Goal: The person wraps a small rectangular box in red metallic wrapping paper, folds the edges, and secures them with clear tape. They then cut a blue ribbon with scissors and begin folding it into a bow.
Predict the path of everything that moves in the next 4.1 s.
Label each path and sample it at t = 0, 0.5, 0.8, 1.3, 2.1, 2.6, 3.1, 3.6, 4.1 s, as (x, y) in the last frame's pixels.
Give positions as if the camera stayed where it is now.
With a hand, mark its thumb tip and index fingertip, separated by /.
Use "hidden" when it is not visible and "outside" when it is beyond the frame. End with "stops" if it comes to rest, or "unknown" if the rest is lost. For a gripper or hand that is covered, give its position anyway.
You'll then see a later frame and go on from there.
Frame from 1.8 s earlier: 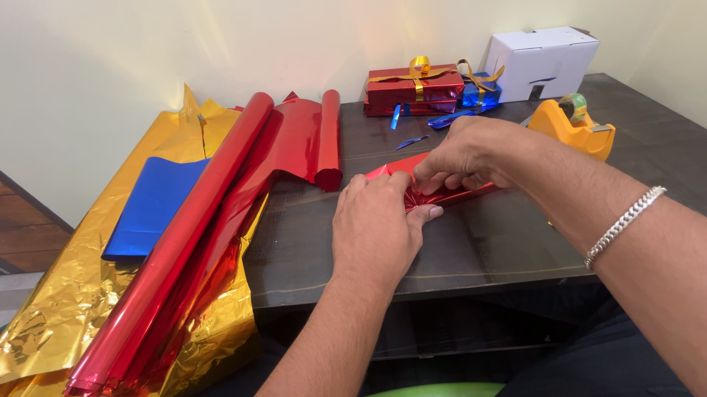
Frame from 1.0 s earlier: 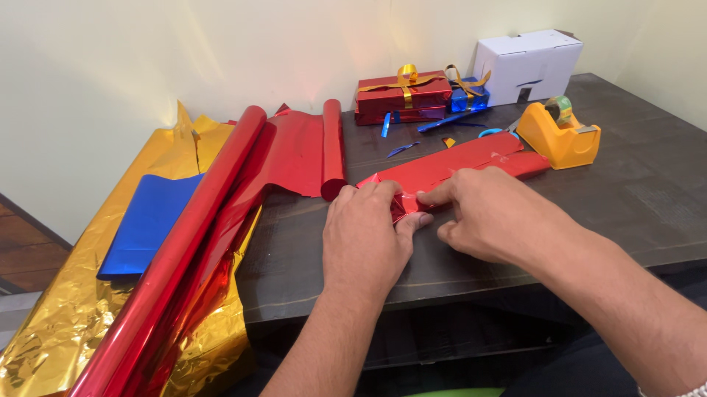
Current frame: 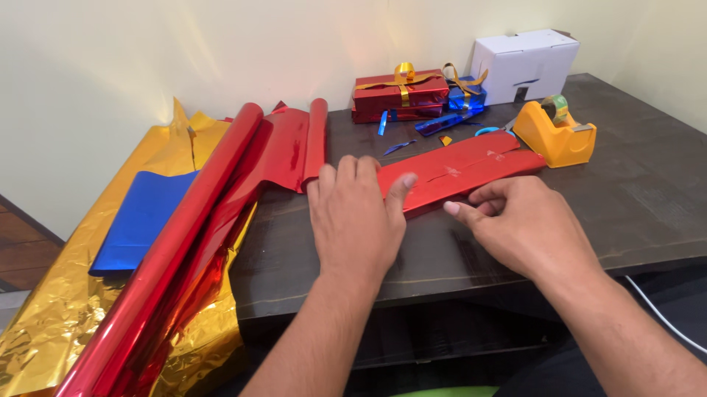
box wrapped in red metallic paper: (451, 172) (437, 187) (436, 195) (420, 139) (395, 150) (395, 155) (395, 167) (405, 174) (406, 174)
left hand: (407, 181)/(374, 174) (408, 170)/(390, 182) (418, 189)/(394, 206) (393, 58)/(380, 78) (398, 43)/(392, 51) (397, 42)/(381, 55) (379, 54)/(357, 58) (402, 62)/(350, 52) (391, 63)/(342, 50)
right hand: (452, 210)/(480, 206) (442, 204)/(477, 207) (455, 194)/(478, 189) (448, 181)/(449, 144) (440, 39)/(450, 25) (433, 37)/(440, 27) (430, 84)/(418, 69) (445, 102)/(430, 83) (458, 106)/(421, 83)

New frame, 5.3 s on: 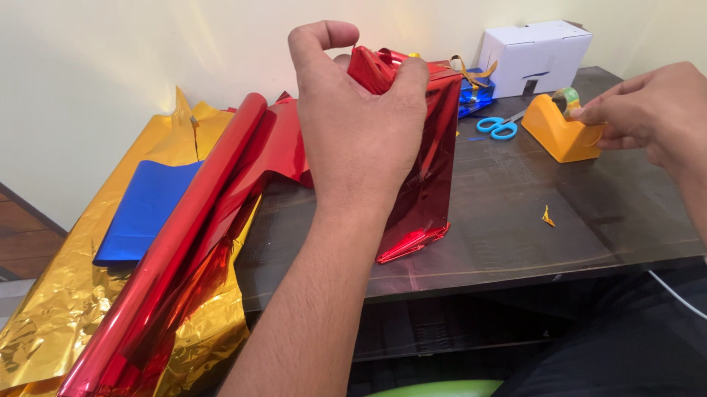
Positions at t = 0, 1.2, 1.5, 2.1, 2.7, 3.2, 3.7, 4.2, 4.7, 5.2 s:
piece of clear tape: hidden (594, 104) (595, 117) (596, 123) (605, 137) (475, 56) (441, 71) (443, 80) hidden hidden
left hand: (412, 62)/(347, 30) (411, 61)/(349, 37) (409, 61)/(345, 38) (406, 61)/(342, 35) (406, 63)/(347, 39) (403, 62)/(347, 40) (407, 64)/(344, 41) (411, 65)/(351, 41) (409, 64)/(348, 39) (422, 41)/(355, 26)
right hand: (576, 113)/(594, 115) (610, 105)/(613, 114) (611, 121)/(617, 122) (617, 129)/(648, 114) (618, 142)/(646, 129) (498, 52)/(516, 19) (459, 63)/(474, 40) (467, 73)/(476, 65) (463, 139)/(444, 76) (449, 66)/(433, 62)

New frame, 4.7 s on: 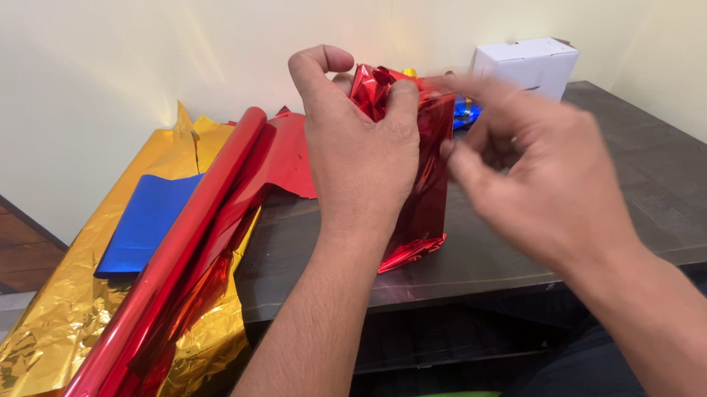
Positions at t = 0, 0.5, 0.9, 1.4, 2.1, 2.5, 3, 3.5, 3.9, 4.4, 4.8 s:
box wrapped in red metallic paper: (422, 181) (416, 180) (405, 166) (408, 173) (407, 175) (406, 174) (411, 175) (404, 178) (406, 176) (407, 181) (407, 175)
left hand: (402, 84)/(345, 62) (413, 64)/(351, 50) (366, 96)/(331, 68) (352, 97)/(355, 90) (355, 100)/(344, 97) (356, 100)/(345, 92) (355, 105)/(351, 95) (331, 91)/(339, 114) (343, 93)/(344, 117) (352, 105)/(345, 104) (353, 106)/(349, 96)
right hand: (453, 153)/(435, 95) (438, 87)/(424, 83) (446, 78)/(435, 79) (409, 52)/(411, 0) (364, 88)/(347, 80) (361, 88)/(345, 74) (381, 92)/(370, 82) (360, 96)/(337, 79) (371, 106)/(349, 81) (375, 95)/(363, 85) (378, 96)/(372, 89)

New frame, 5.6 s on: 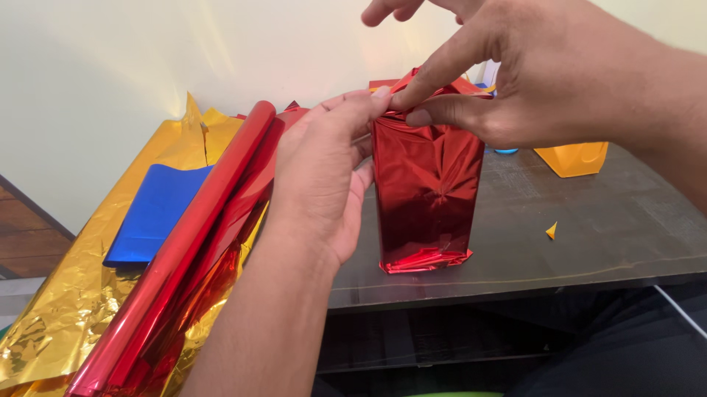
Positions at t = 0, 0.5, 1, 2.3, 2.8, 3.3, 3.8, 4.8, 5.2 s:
box wrapped in red metallic paper: (425, 185) (434, 191) (438, 196) (436, 195) (433, 195) stops
piece of clear tape: hidden hidden hidden (594, 124) (595, 133) (598, 149) (598, 157) (405, 93) (401, 110)
left hand: (376, 95)/(376, 92) (385, 105)/(390, 86) (394, 109)/(407, 87) (394, 104)/(400, 85) (388, 106)/(401, 91) (377, 109)/(386, 91) (382, 105)/(373, 106) (386, 102)/(384, 102) (380, 103)/(382, 102)
right hand: (411, 125)/(396, 113) (493, 80)/(508, 49) (594, 130)/(607, 143) (609, 122)/(619, 129) (615, 130)/(623, 130) (613, 147)/(617, 154) (606, 163)/(610, 169) (427, 93)/(440, 33) (412, 104)/(430, 100)

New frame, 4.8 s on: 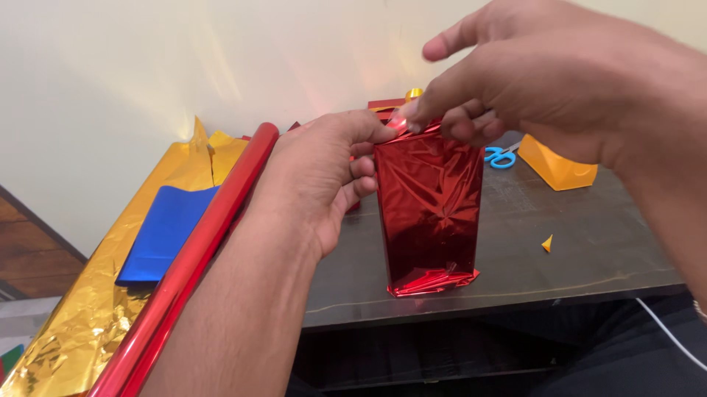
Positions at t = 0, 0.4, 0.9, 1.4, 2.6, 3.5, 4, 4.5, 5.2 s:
box wrapped in red metallic paper: (430, 207) (430, 211) (428, 210) (425, 208) (403, 157) (392, 160) (395, 165) stops
piece of clear tape: (404, 117) (401, 133) (396, 132) (393, 131) hidden hidden hidden hidden hidden
left hand: (386, 127)/(385, 126) (381, 127)/(382, 126) (379, 132)/(369, 122) (376, 119)/(356, 138) (369, 85)/(366, 93) (363, 96)/(364, 87) (371, 99)/(370, 97) (368, 101)/(360, 107) (381, 104)/(363, 106)
right hand: (425, 118)/(436, 60) (411, 128)/(428, 123) (407, 121)/(428, 123) (407, 119)/(426, 129) (425, 75)/(421, 83) (418, 88)/(418, 80) (418, 94)/(416, 80) (422, 94)/(410, 86) (411, 101)/(417, 92)

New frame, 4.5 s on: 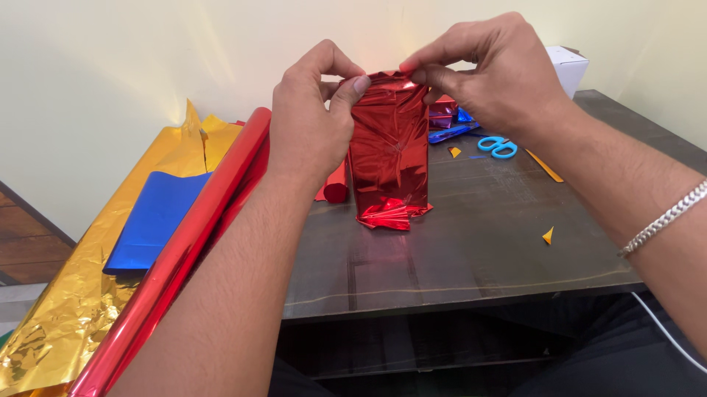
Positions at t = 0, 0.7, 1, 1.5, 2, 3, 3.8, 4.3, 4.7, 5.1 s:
piece of clear tape: hidden hidden hidden hidden (577, 130) (586, 136) (559, 167) (416, 99) (387, 99) (389, 97)
left hand: (362, 76)/(354, 82) (376, 80)/(358, 82) (378, 88)/(359, 64) (379, 89)/(362, 55) (378, 91)/(361, 58) (379, 91)/(365, 66) (378, 87)/(370, 74) stops
right hand: (419, 70)/(407, 61) (408, 77)/(414, 68) (409, 83)/(410, 63) (551, 120)/(580, 122) (581, 130)/(598, 138) (607, 140)/(610, 145) (564, 160)/(562, 161) (419, 99)/(437, 15) (393, 99)/(428, 42) (393, 97)/(438, 59)

